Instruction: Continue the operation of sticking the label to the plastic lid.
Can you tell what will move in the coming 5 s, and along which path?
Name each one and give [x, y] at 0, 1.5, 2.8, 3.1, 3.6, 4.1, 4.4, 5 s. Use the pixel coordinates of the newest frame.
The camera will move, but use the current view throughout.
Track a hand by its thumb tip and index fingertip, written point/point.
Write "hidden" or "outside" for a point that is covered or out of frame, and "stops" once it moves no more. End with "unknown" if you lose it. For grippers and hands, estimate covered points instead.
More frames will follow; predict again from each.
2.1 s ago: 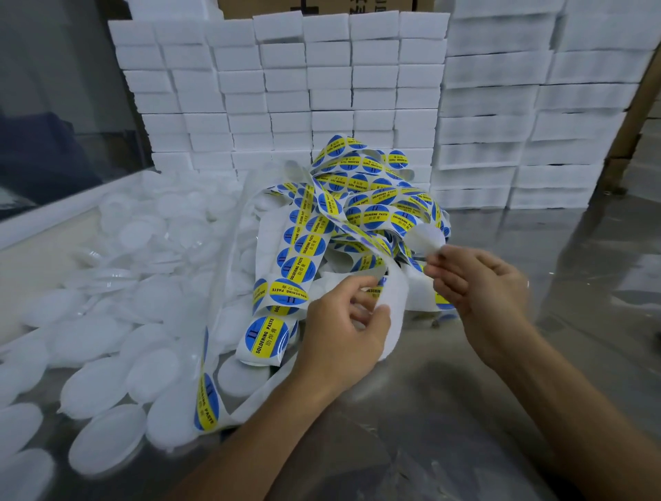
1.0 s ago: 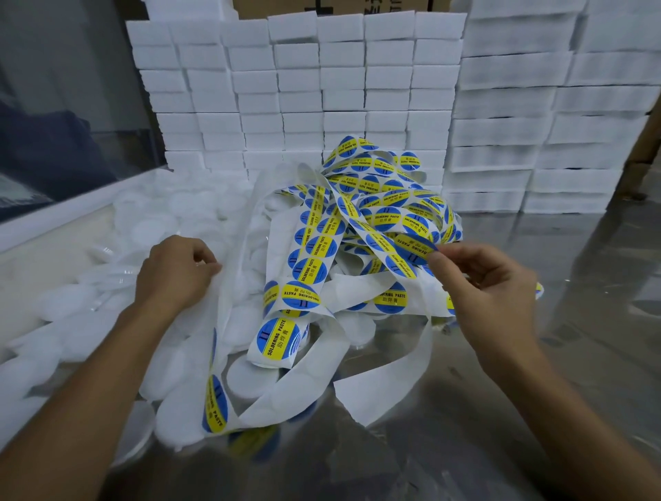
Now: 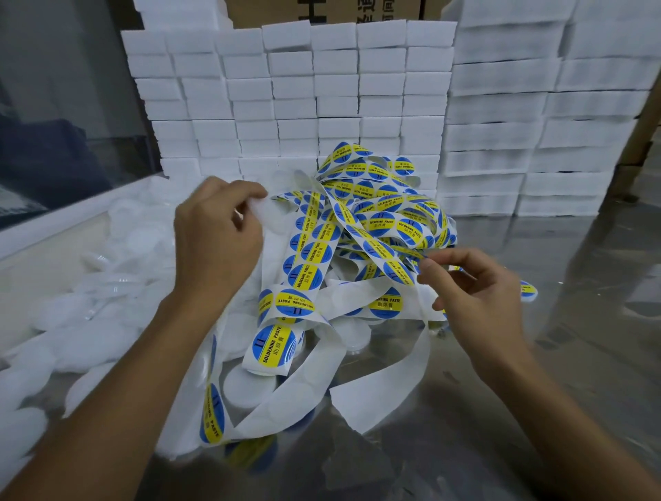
round blue and yellow label: [411, 257] [378, 260] [375, 259] [394, 264] [398, 280] [414, 290] [389, 276] [390, 290]
round white plastic lid: [271, 212] [366, 270] [372, 260] [392, 265] [397, 280] [412, 291] [389, 277] [390, 290]
left hand: [243, 202]/[261, 193] [352, 274]/[349, 262] [379, 287]/[363, 271] [368, 268]/[385, 249] [382, 280]/[398, 264] [399, 298]/[416, 273] [372, 281]/[388, 259] [379, 277]/[373, 272]
right hand: [421, 260]/[424, 262] [407, 271]/[391, 268] [385, 280]/[385, 249] [388, 277]/[400, 242] [404, 262]/[406, 263] [421, 256]/[418, 268] [390, 276]/[395, 246] [403, 268]/[397, 276]

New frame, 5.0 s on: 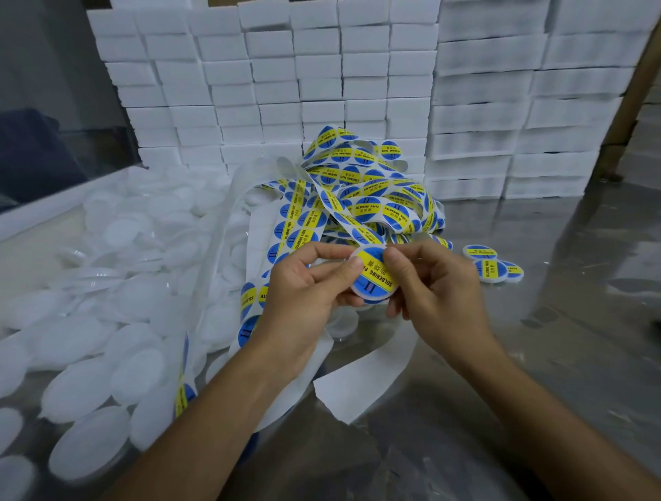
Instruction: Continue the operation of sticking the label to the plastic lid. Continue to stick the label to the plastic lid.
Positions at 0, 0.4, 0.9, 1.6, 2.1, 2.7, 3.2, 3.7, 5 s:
long tangled strip of blue and yellow labels: [347, 221] [347, 221] [347, 221] [347, 223] [340, 229] [341, 228] [332, 226] [323, 211] [323, 211]
round blue and yellow label: [373, 274] [362, 272] [489, 264] stops
round white plastic lid: [373, 274] [362, 272] [489, 266] stops
round blue and yellow label: hidden hidden hidden hidden [360, 260] [389, 255] [405, 219] [394, 233] [400, 228]
left hand: [362, 261]/[356, 256] [347, 251]/[348, 247] [444, 359]/[422, 297] [375, 333]/[389, 270] [376, 297]/[388, 281] [381, 298]/[391, 284] [383, 271]/[354, 260] [190, 218]/[195, 211] [282, 222]/[293, 190]
right hand: [388, 251]/[382, 259] [353, 298]/[366, 243] [463, 250]/[475, 256] [404, 264]/[402, 261] [376, 283]/[370, 271] [404, 255]/[404, 262] [424, 237]/[423, 226] [407, 244]/[416, 227] [407, 245]/[410, 242]

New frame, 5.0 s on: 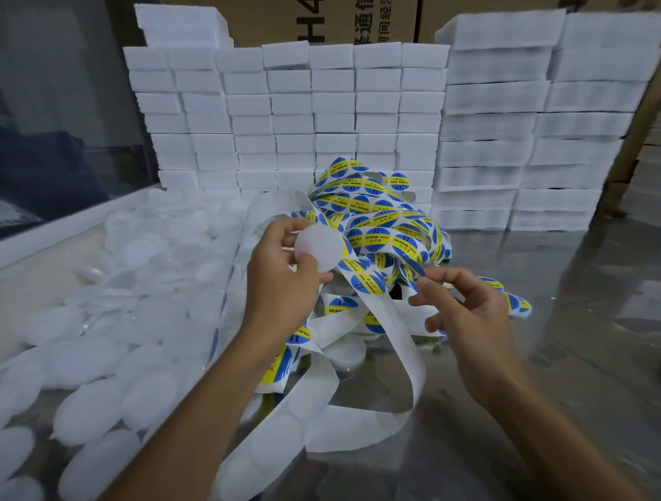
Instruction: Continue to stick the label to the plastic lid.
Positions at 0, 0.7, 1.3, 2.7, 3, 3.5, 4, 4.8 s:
round blue and yellow label: hidden [381, 281] [359, 283] [366, 289] [388, 306] [402, 305] [405, 315] [395, 307]
round white plastic lid: [318, 248] [352, 277] [357, 282] [366, 289] [386, 307] [401, 307] [402, 317] [395, 308]
left hand: [297, 252]/[310, 223] [341, 275]/[334, 264] [345, 280]/[338, 269] [363, 291]/[356, 259] [368, 292]/[377, 267] [377, 295]/[379, 288] [384, 297]/[389, 297] [362, 282]/[365, 284]
right hand: [418, 280]/[422, 278] [413, 284]/[398, 277] [399, 296]/[378, 281] [384, 297]/[388, 266] [384, 297]/[393, 270] [375, 309]/[390, 290] [389, 295]/[396, 286] [405, 285]/[396, 276]

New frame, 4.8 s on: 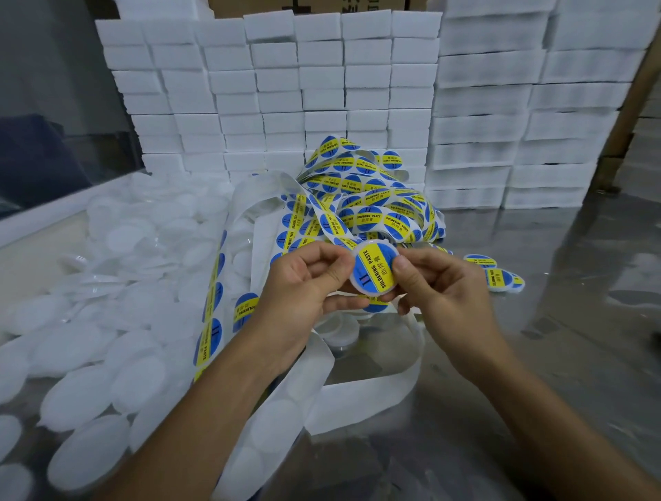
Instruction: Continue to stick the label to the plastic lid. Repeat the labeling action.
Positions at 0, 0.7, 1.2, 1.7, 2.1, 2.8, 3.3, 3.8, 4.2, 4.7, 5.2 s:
long tangled strip of blue and yellow labels: [335, 227] [335, 227] [335, 227] [342, 241] [339, 243] [343, 240] [341, 241] [339, 239] [337, 241] [342, 238] [345, 234]
round blue and yellow label: [374, 269] [420, 256] [443, 285] [475, 280] [481, 267] stops
round white plastic lid: [374, 269] [416, 257] [442, 286] [475, 282] [481, 270] stops
round blue and yellow label: hidden hidden hidden hidden hidden [353, 249] [352, 259] [365, 267] [375, 270] [437, 247] [417, 236]
left hand: [351, 258]/[355, 261] [379, 276]/[392, 272] [419, 351]/[417, 308] [410, 343]/[399, 315] [386, 313]/[386, 310] [376, 295]/[375, 290] [371, 307]/[338, 262] [382, 315]/[375, 261] [382, 324]/[387, 263] [387, 327]/[390, 288] [205, 214]/[206, 230]
right hand: [396, 261]/[387, 251] [393, 270]/[404, 246] [435, 283]/[440, 276] [461, 289]/[463, 278] [474, 290]/[463, 281] [460, 273]/[436, 252] [409, 266]/[408, 261] [381, 277]/[379, 272] [388, 273]/[389, 280] [444, 257]/[444, 263] [439, 244]/[435, 242]

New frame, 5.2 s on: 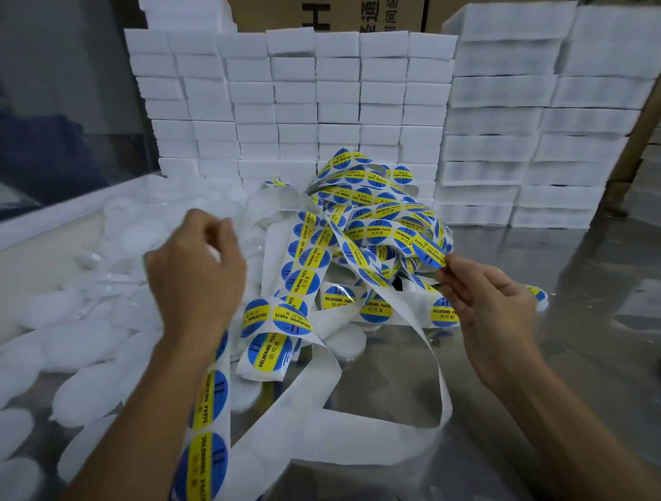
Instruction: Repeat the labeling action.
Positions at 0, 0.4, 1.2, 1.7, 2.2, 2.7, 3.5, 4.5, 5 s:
round blue and yellow label: [429, 251] [424, 258] [446, 246] [448, 245] [439, 247] [413, 247] [364, 265] [365, 269] [368, 272]
round white plastic lid: hidden hidden hidden [214, 269] [287, 229] [348, 259] [356, 267] [360, 269] [365, 273]
left hand: [224, 220]/[224, 235] [243, 288]/[226, 271] [240, 284]/[210, 262] [245, 261]/[221, 258] [275, 225]/[280, 209] [335, 267]/[326, 251] [345, 274]/[336, 259] [351, 280]/[344, 265] [375, 305]/[360, 260]
right hand: [450, 260]/[446, 259] [435, 271]/[442, 256] [450, 264]/[454, 259] [450, 262]/[457, 259] [448, 264]/[452, 259] [436, 260]/[430, 262] [404, 289]/[382, 275] [400, 296]/[379, 277] [379, 288]/[380, 261]

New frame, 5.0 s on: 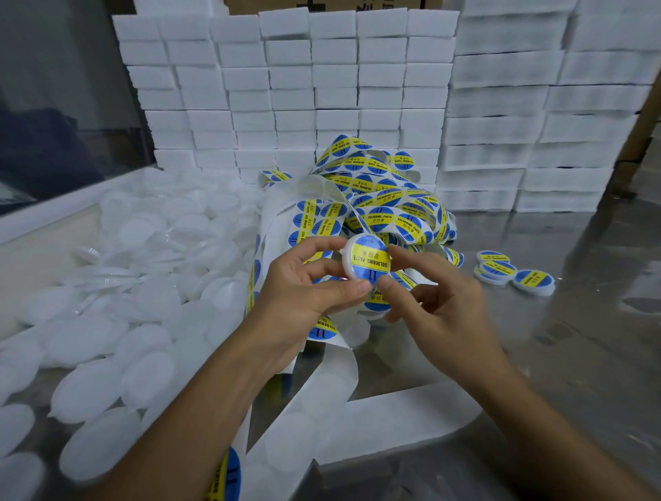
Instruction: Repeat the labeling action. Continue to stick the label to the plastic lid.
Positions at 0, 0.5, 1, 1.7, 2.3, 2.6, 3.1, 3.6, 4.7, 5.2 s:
long tangled strip of blue and yellow labels: [358, 219] [358, 219] [358, 219] [358, 219] [358, 219] [358, 219] [358, 219] [358, 219] [354, 242] [350, 235]
round blue and yellow label: [369, 259] [387, 277] [402, 290] [369, 282] [380, 270] [393, 277] hidden hidden [483, 272] [483, 272]
round white plastic lid: [366, 260] [384, 277] [399, 291] [369, 282] [379, 270] [391, 277] hidden hidden [483, 274] [483, 274]
round blue and yellow label: hidden hidden hidden hidden hidden hidden [411, 281] [411, 281] [369, 285] [423, 255]
left hand: [377, 293]/[360, 247] [386, 299]/[395, 255] [401, 319]/[405, 268] [360, 265]/[368, 267] [357, 275]/[357, 267] [364, 273]/[367, 265] [366, 276]/[369, 276] [373, 294]/[376, 291] [372, 295]/[358, 285] [360, 300]/[360, 285]
right hand: [381, 276]/[381, 248] [404, 258]/[405, 266] [409, 256]/[421, 283] [379, 287]/[384, 254] [375, 295]/[392, 247] [380, 295]/[389, 258] [508, 276]/[505, 274] [451, 268]/[454, 280] [380, 295]/[377, 285] [433, 262]/[435, 265]

